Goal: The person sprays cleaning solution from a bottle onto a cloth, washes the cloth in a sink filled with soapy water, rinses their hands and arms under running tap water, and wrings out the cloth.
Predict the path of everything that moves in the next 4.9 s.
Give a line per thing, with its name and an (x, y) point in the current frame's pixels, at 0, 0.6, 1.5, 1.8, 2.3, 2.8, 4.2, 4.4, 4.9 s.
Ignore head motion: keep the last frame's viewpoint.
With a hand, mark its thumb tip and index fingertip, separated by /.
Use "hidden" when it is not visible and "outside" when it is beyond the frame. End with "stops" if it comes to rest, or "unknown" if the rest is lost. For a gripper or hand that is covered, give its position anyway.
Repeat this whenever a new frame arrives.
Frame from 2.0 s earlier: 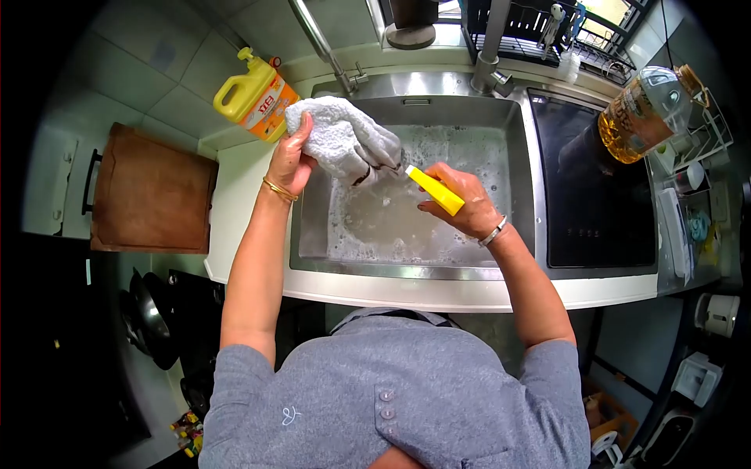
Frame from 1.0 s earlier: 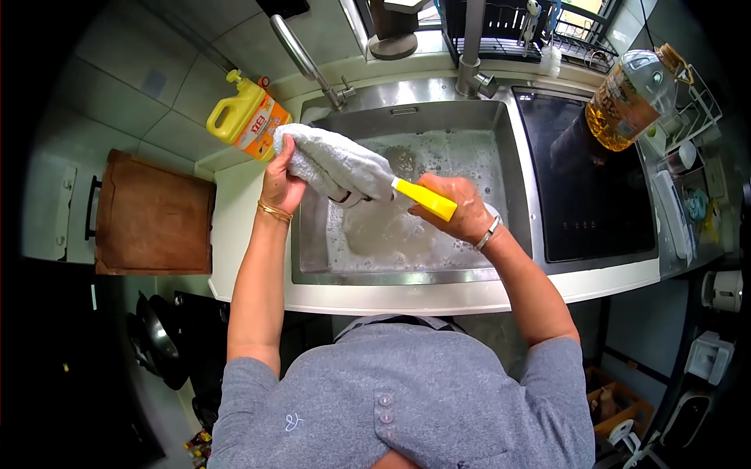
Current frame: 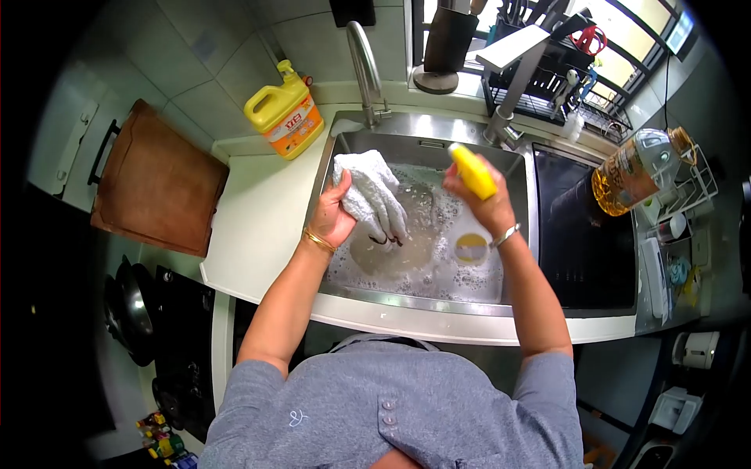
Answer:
white cloth with dark stripe: (371, 193) (355, 214) (369, 188) (409, 222) (390, 206) (392, 211) (408, 227) (401, 240) (410, 216)
white spray bottle with yellow trigger: (472, 217) (440, 109) (435, 100) stops
left hand: (347, 169)/(362, 161) (330, 196)/(346, 186) (325, 168)/(353, 157) (349, 220)/(351, 226) (380, 208)/(397, 211) (375, 216)/(385, 218) (373, 226)/(380, 226) (392, 238)/(393, 214) (378, 214)/(384, 206)
right hand: (446, 183)/(456, 173) (419, 46)/(440, 40) (416, 218)/(407, 235) (469, 203)/(483, 204) (364, 214)/(371, 213) (360, 210)/(369, 213) (440, 210)/(445, 209) (404, 220)/(405, 217) (449, 195)/(452, 196)

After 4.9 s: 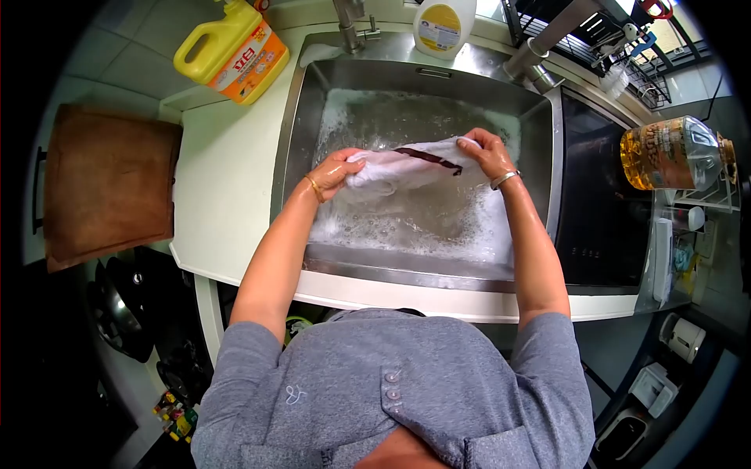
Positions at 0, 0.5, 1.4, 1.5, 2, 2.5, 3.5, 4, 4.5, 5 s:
white cloth with dark stripe: (406, 168) (409, 164) (382, 157) (406, 164) (381, 153) (404, 161) (381, 165) (391, 182) (384, 167) (398, 144)
left hand: (365, 165)/(372, 153) (374, 141)/(376, 138) (377, 146)/(388, 157) (369, 146)/(381, 145) (378, 145)/(398, 151) (362, 167)/(367, 168) (371, 152)/(388, 155) (379, 156)/(403, 156) (373, 163)/(387, 163) (362, 153)/(367, 163)
right hand: (458, 143)/(461, 142) (444, 142)/(456, 145) (382, 161)/(389, 159) (444, 150)/(449, 150) (351, 168)/(368, 161) (427, 166)/(440, 149) (364, 181)/(372, 164) (329, 192)/(347, 174) (323, 181)/(348, 158) (368, 159)/(383, 152)

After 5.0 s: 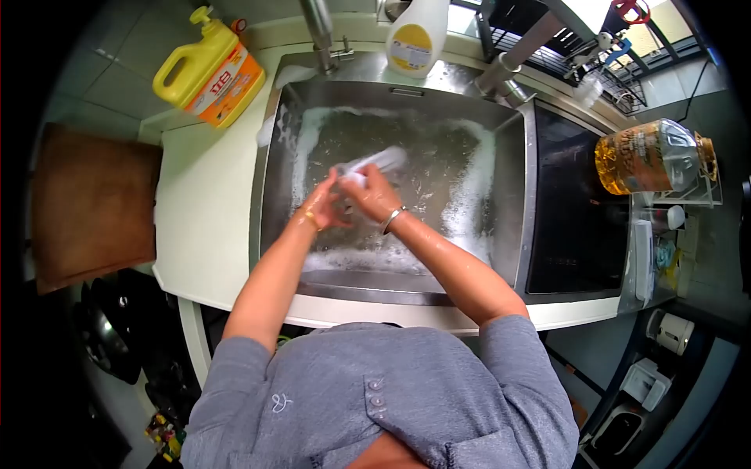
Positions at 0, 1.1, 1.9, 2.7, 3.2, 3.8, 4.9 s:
white cloth with dark stripe: (371, 165) (361, 198) (349, 196) (351, 205) (364, 208) (382, 204) (359, 207)
left hand: (337, 174)/(342, 183) (346, 176)/(364, 178) (330, 173)/(340, 179) (353, 175)/(364, 182) (354, 186)/(366, 189) (341, 191)/(341, 174) (369, 226)/(378, 216)
right hand: (342, 182)/(357, 174) (397, 181)/(403, 184) (366, 182)/(370, 188) (361, 182)/(366, 182) (322, 207)/(328, 208) (456, 177)/(457, 178) (358, 223)/(344, 201)

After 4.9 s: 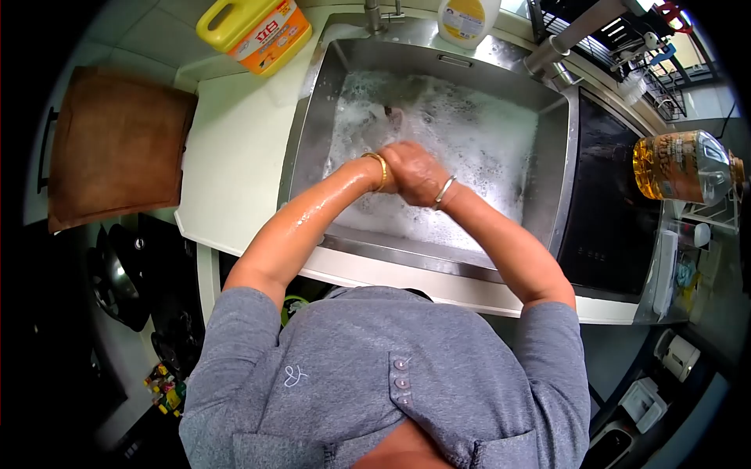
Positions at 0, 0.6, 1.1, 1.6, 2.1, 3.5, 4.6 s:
white cloth with dark stripe: (405, 131) (405, 131) (405, 131) (405, 131) hidden (400, 151) hidden
left hand: (405, 187)/(415, 179) (418, 176)/(421, 172) (377, 112)/(403, 124) (466, 127)/(467, 124) (381, 109)/(386, 120) (373, 153)/(371, 142) outside
right hand: (396, 181)/(383, 156) (366, 190)/(352, 174) (487, 137)/(477, 137) (429, 66)/(425, 71) (383, 153)/(378, 146) (429, 168)/(438, 163) outside

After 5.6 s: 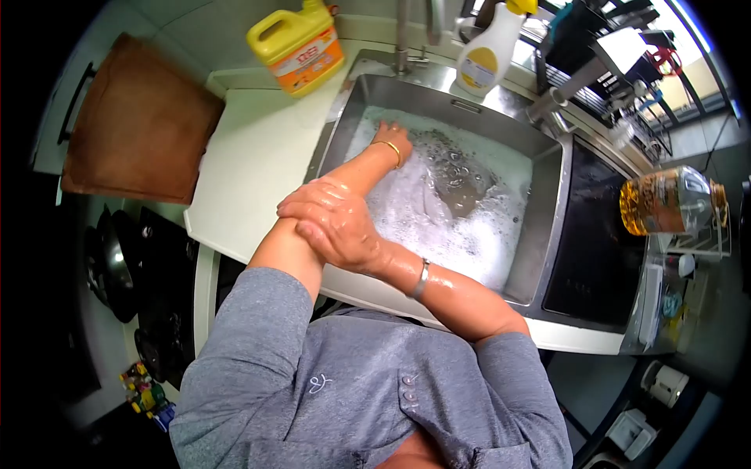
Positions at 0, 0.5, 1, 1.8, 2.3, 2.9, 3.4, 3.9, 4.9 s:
left hand: (401, 155)/(404, 147) (448, 138)/(461, 119) (444, 146)/(451, 136) (382, 86)/(419, 85) (470, 205)/(473, 195) (469, 246)/(467, 243) (450, 208)/(449, 195) (432, 230)/(440, 195) (403, 125)/(413, 127)
right hand: (335, 181)/(326, 175) (403, 152)/(395, 135) (371, 176)/(377, 174) (378, 135)/(365, 140) (454, 130)/(439, 135) (400, 156)/(401, 145) (386, 171)/(374, 146) (384, 194)/(363, 164) (314, 227)/(317, 211)

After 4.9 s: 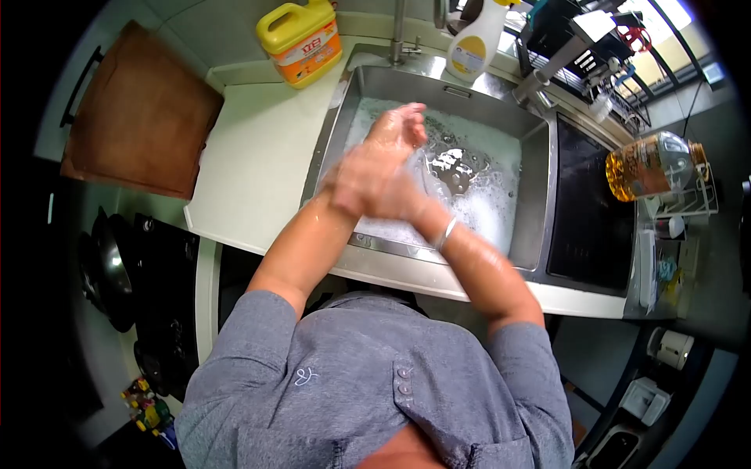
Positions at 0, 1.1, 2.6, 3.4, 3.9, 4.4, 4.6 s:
left hand: (407, 103)/(416, 105) (468, 150)/(475, 152) (402, 111)/(412, 110) (384, 86)/(430, 92) (401, 91)/(434, 103) (447, 100)/(450, 107) (457, 110)/(462, 114)
right hand: (336, 192)/(337, 177) (441, 83)/(431, 87) (421, 62)/(419, 59) (430, 85)/(415, 76) (377, 81)/(375, 87) (386, 102)/(388, 105) (375, 97)/(378, 100)

